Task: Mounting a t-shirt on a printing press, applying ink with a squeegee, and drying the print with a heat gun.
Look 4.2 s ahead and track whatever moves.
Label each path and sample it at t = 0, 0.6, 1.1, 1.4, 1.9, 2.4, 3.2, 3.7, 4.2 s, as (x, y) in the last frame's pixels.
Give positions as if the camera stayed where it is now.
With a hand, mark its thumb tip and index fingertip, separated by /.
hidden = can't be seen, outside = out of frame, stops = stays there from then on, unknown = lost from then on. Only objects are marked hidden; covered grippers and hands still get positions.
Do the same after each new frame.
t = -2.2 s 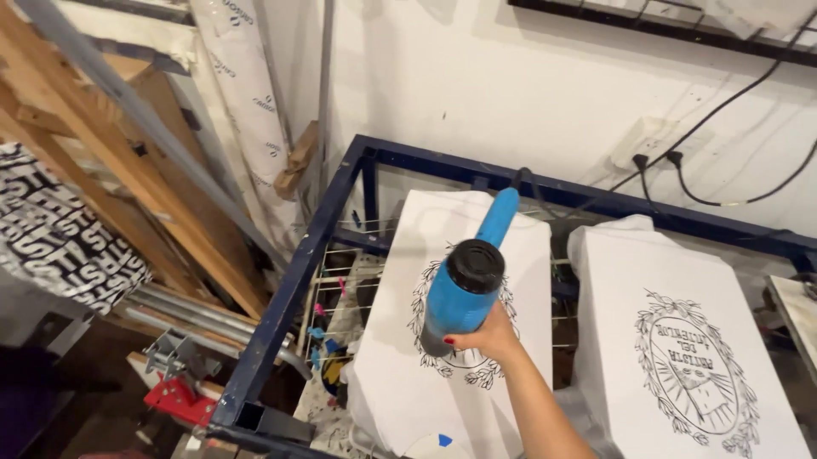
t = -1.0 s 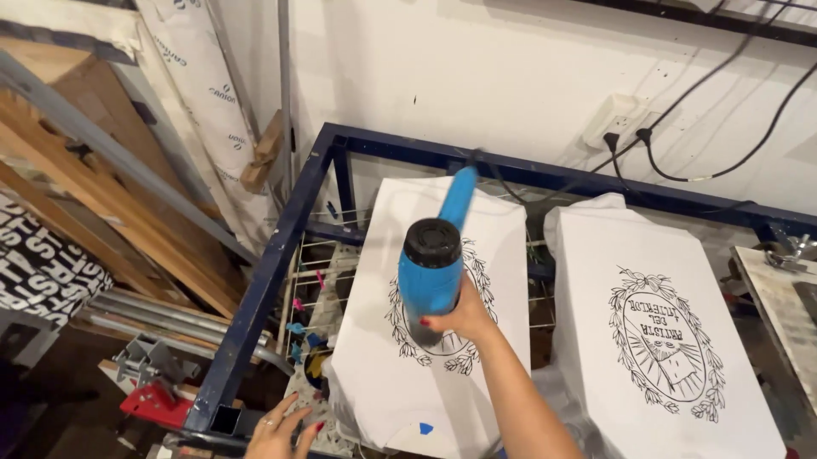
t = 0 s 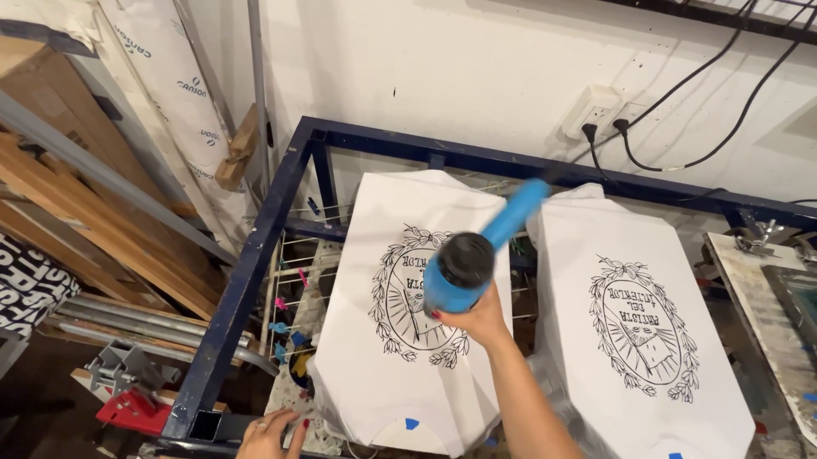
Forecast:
blue heat gun: (465, 268) (492, 269) (502, 283) (502, 286) (533, 271) (534, 269) (535, 279) (514, 277) (533, 286)
left hand: (304, 420)/(301, 415) (303, 418)/(300, 413) (288, 424)/(298, 408) (291, 420)/(298, 407) (307, 417)/(304, 413) stops
right hand: (434, 311)/(460, 258) (458, 313)/(486, 263) (475, 335)/(490, 276) (477, 339)/(496, 279) (488, 302)/(526, 259) (500, 312)/(519, 267) (499, 321)/(522, 273) (485, 327)/(513, 276) (490, 324)/(517, 278)

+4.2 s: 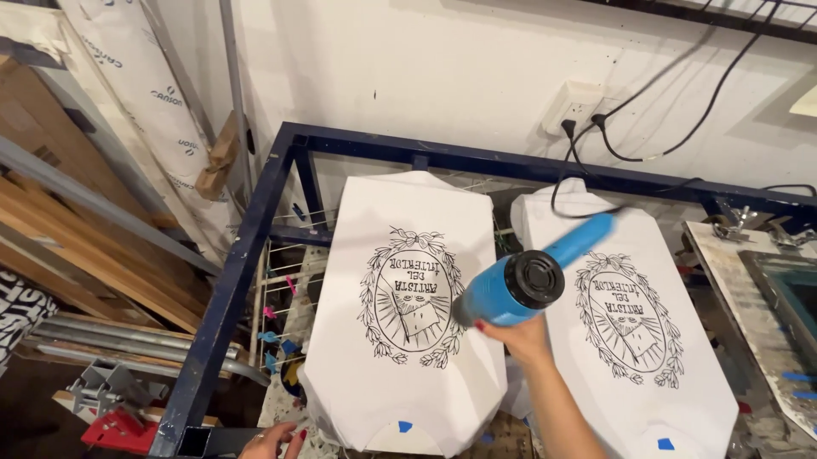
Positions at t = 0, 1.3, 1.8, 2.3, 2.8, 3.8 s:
blue heat gun: (520, 283) (435, 271) (412, 229) (400, 213) (414, 213) (461, 228)
left hand: (303, 427)/(300, 419) (307, 429)/(304, 421) (308, 430)/(306, 421) (312, 428)/(309, 423) (310, 428)/(308, 420) (310, 444)/(308, 408)
right hand: (478, 323)/(504, 276) (404, 316)/(420, 263) (379, 273)/(407, 232) (374, 256)/(391, 215) (385, 254)/(422, 203) (431, 274)/(455, 224)

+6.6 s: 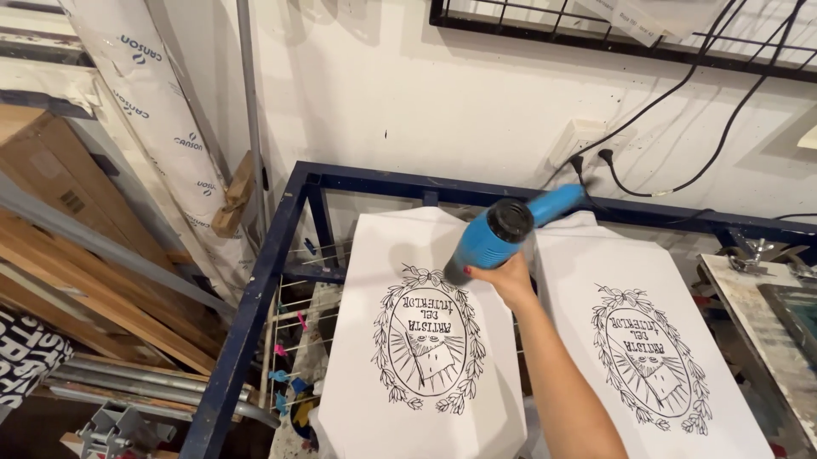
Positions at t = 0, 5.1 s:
blue heat gun: (497, 235) (509, 278)
right hand: (463, 271)/(493, 226) (492, 328)/(513, 272)

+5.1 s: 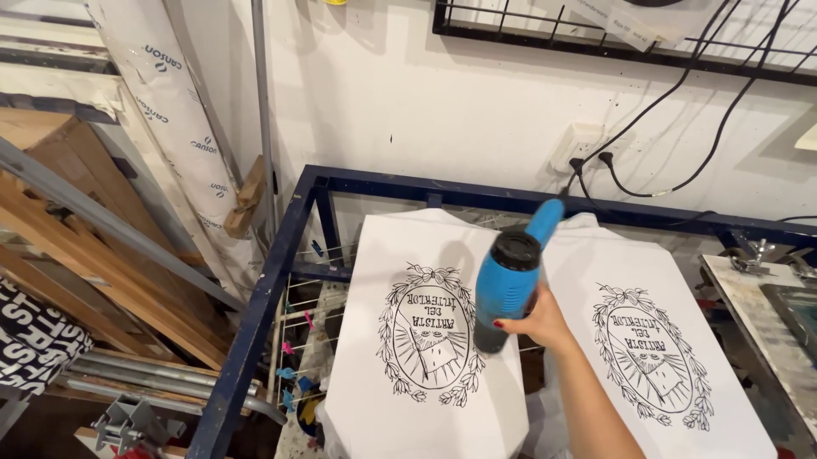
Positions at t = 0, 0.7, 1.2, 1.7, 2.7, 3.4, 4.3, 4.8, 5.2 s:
blue heat gun: (509, 274) (468, 256) (434, 251) (422, 275) (477, 292) (531, 327) hidden hidden (585, 341)
right hand: (493, 322)/(513, 268) (449, 306)/(470, 257) (413, 298)/(433, 249) (400, 320)/(417, 268) (450, 330)/(472, 280) (500, 371)/(511, 313) unknown

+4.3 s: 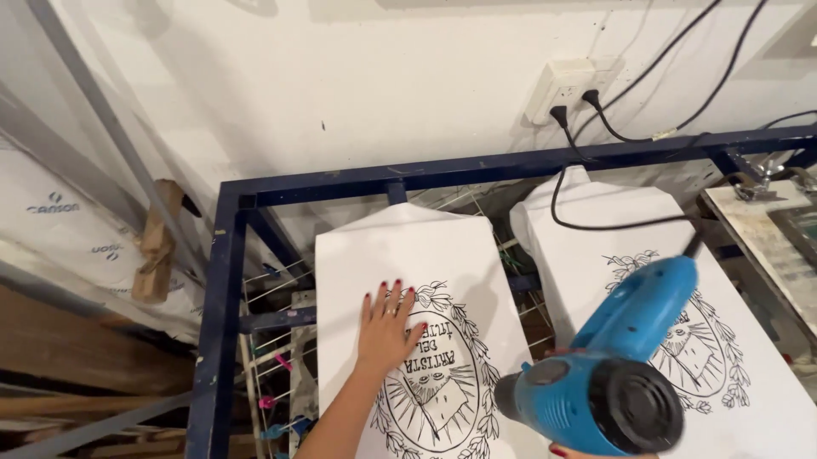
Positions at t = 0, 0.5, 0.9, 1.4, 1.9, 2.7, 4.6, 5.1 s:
blue heat gun: hidden hidden (646, 421) outside outside outside outside outside
left hand: (426, 324)/(414, 289) (507, 444)/(513, 389) (424, 448)/(410, 400) outside/(476, 442) (436, 380)/(412, 355) outside unknown

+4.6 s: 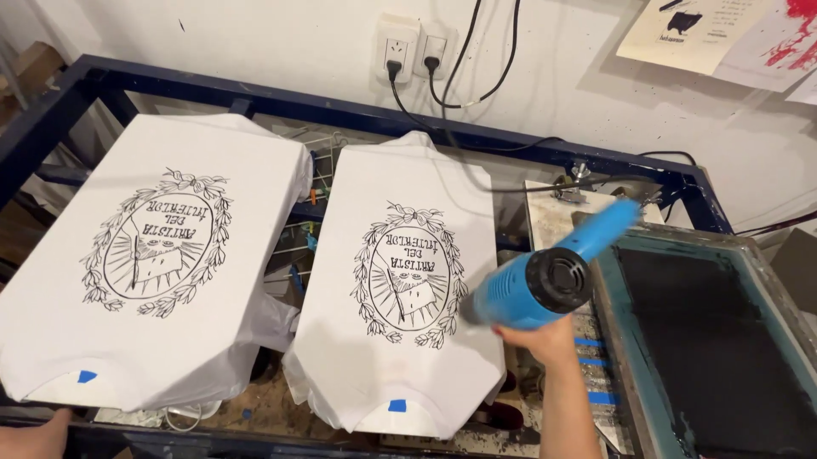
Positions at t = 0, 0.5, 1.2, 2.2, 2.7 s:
blue heat gun: (537, 286) (522, 292) (478, 276) (425, 266) (417, 230)
right hand: (487, 327)/(518, 272) (472, 342)/(499, 282) (448, 325)/(467, 262) (405, 326)/(408, 268) (383, 274)/(407, 222)

